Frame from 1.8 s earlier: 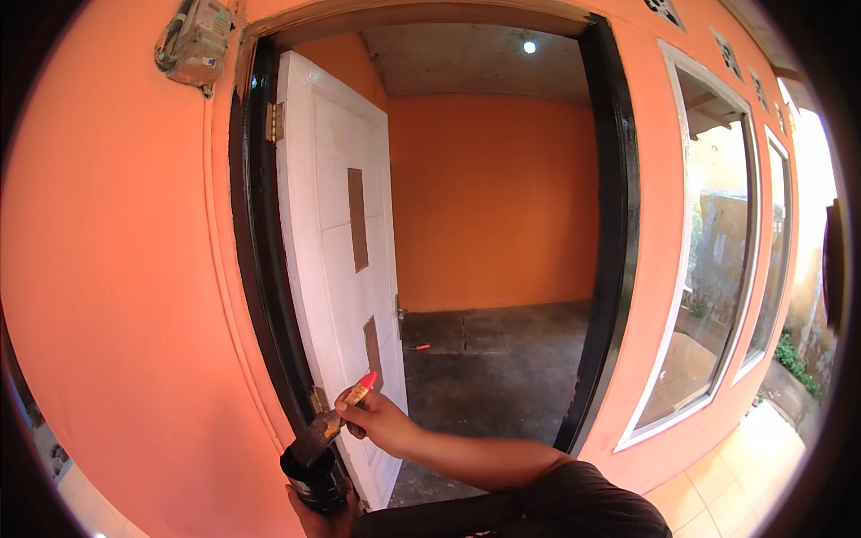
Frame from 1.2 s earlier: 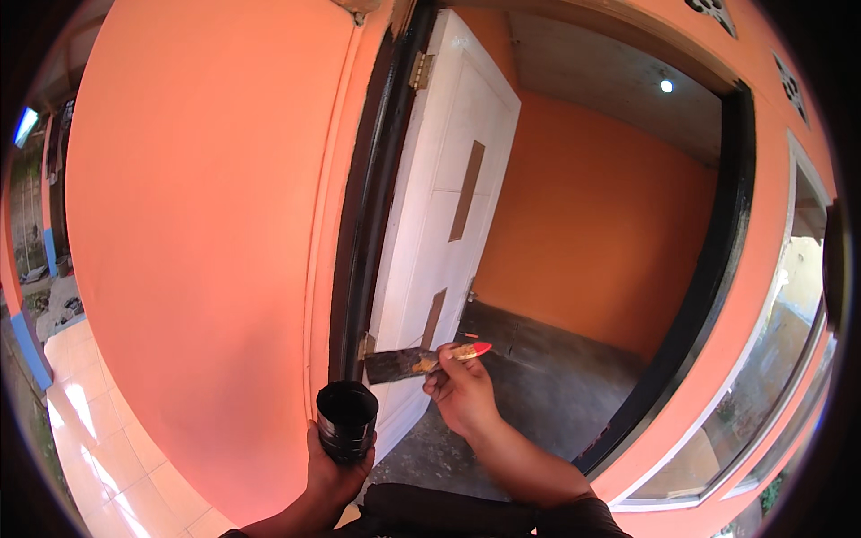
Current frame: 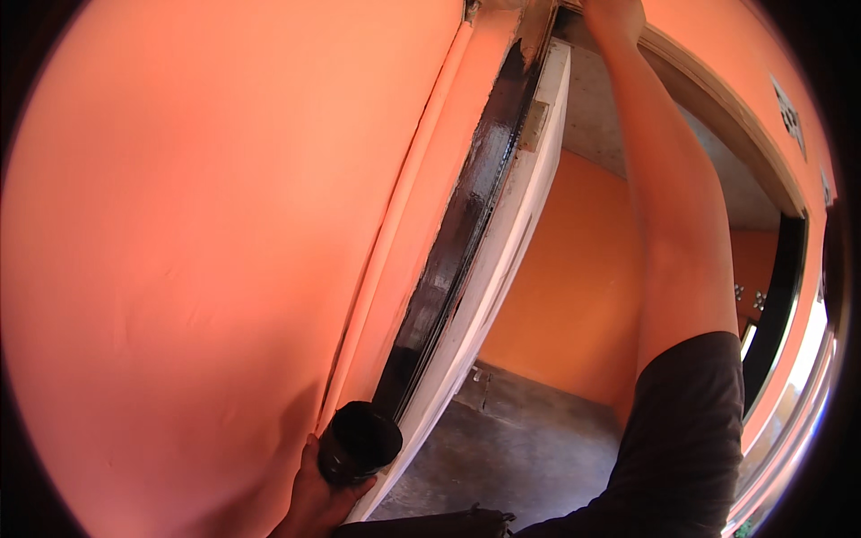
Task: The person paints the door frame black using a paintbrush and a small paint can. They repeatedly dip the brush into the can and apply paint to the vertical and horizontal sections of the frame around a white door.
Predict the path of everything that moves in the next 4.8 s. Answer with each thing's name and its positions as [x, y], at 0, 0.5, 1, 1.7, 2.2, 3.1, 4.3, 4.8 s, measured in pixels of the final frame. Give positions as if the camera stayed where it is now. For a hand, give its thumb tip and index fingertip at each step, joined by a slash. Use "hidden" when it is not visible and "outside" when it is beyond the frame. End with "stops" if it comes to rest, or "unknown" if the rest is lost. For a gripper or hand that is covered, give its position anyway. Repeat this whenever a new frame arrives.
paintbrush with red-tipped handle: [619, 17] outside outside outside outside outside outside [578, 1]
left hand: [309, 437]/[346, 430] [293, 428]/[338, 425] [306, 421]/[345, 420] [303, 425]/[341, 423] [305, 421]/[342, 419] [307, 425]/[343, 422] [307, 430]/[345, 428] [308, 433]/[347, 432]
right hand: outside outside outside outside outside outside outside [585, 1]/[593, 12]

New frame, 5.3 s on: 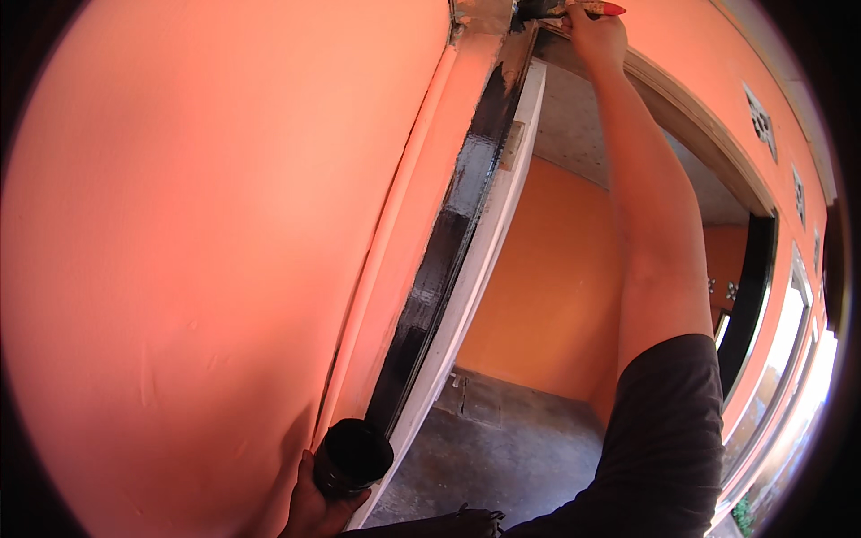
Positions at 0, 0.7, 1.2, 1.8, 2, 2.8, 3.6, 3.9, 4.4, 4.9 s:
paintbrush with red-tipped handle: [566, 9] [554, 22] [554, 28] [563, 19] [556, 23] [552, 34] [555, 44] [561, 31] [550, 48] [550, 61]
right hand: [573, 5]/[570, 16] [562, 18]/[564, 29] [565, 28]/[568, 35] [570, 6]/[573, 22] [565, 15]/[568, 28] [561, 29]/[565, 36] [564, 40]/[563, 46] [572, 23]/[572, 28] [560, 49]/[563, 54] [547, 58]/[551, 57]

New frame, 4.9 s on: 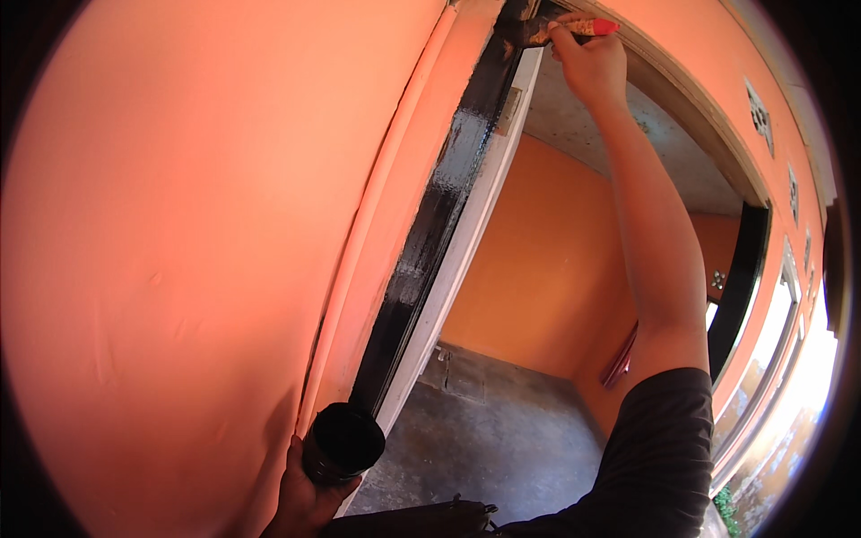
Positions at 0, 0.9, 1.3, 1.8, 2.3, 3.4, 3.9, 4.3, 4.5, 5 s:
paintbrush with red-tipped handle: [554, 30] [569, 31] [568, 8] [556, 39] outside [544, 13] [540, 11] [543, 9] stops
right hand: [552, 26]/[556, 26] [575, 27]/[575, 31] [574, 5]/[576, 17] [557, 29]/[560, 34] outside outside/[570, 7] outside/[563, 6] outside/[565, 6] outside/[565, 10] outside/[571, 5]

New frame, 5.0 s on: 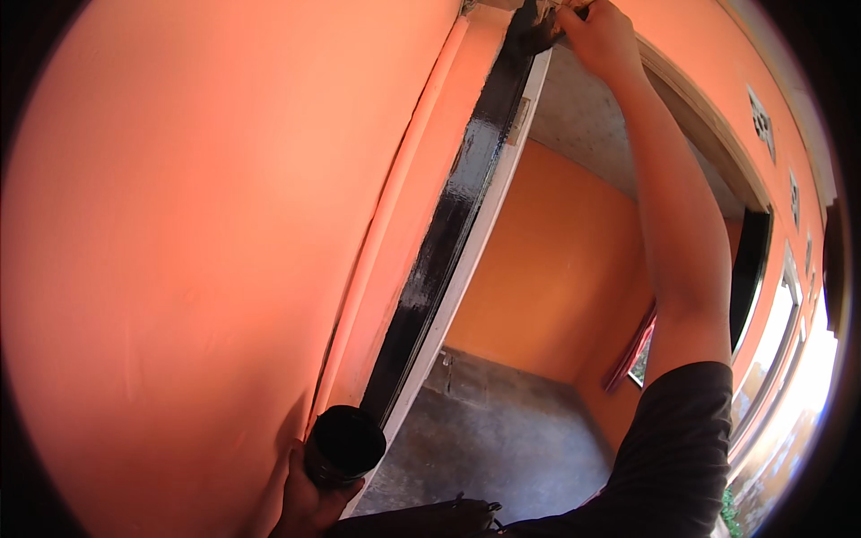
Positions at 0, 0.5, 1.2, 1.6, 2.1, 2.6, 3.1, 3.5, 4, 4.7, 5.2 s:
paintbrush with red-tipped handle: [558, 19] [549, 17] [566, 19] [573, 26] [562, 18] [565, 23] [574, 7] [553, 80] [551, 63] [554, 61] [551, 3]
right hand: [570, 6]/[580, 17] [558, 10]/[565, 26] [565, 16]/[580, 32] [574, 23]/[586, 31] [569, 11]/[577, 24] [576, 16]/[585, 28] [583, 5]/[591, 17] [552, 63]/[555, 68] [536, 60]/[543, 61] [543, 55]/[551, 62] outside/[573, 3]

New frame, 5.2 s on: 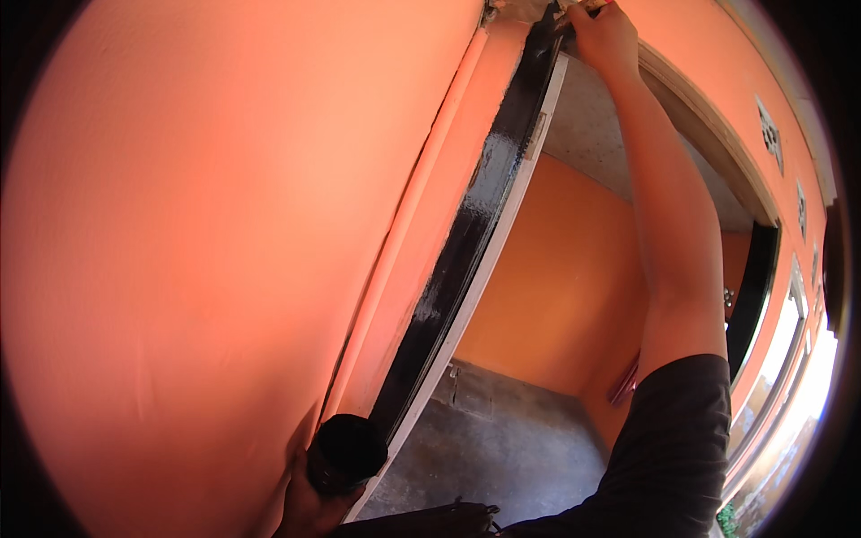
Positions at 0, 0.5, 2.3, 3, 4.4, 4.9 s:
paintbrush with red-tipped handle: [568, 15] outside [557, 427] [569, 453] [503, 440] [486, 452]
small black paint can: [346, 455] [348, 454] [384, 489] [419, 503] [417, 494] [418, 488]
left hand: [299, 445]/[338, 438] [300, 449]/[336, 441] [340, 491]/[376, 483] [352, 494]/[403, 485] [341, 491]/[399, 477] [363, 495]/[390, 479]
right hand: [579, 6]/[589, 15] outside [580, 424]/[575, 412] [599, 441]/[581, 421] [528, 411]/[511, 408] [512, 432]/[498, 432]

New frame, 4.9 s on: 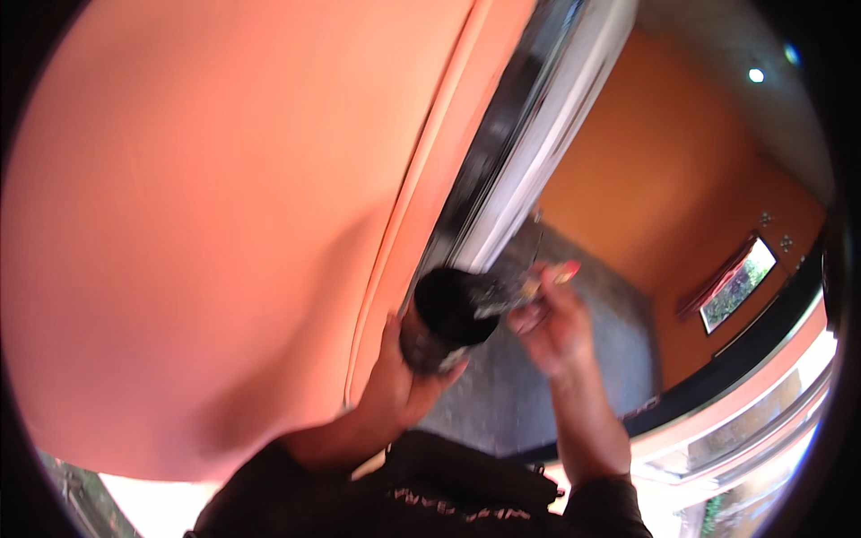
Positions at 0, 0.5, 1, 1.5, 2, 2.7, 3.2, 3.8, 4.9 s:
paintbrush with red-tipped handle: [521, 289] [668, 92] hidden hidden hidden hidden hidden hidden hidden
small black paint can: [448, 319] [390, 317] [396, 269] stops
left hand: [390, 316]/[423, 305] [338, 319]/[391, 309] [342, 265]/[392, 260] stops
right hand: [553, 273]/[537, 268] [693, 115]/[685, 108] unknown

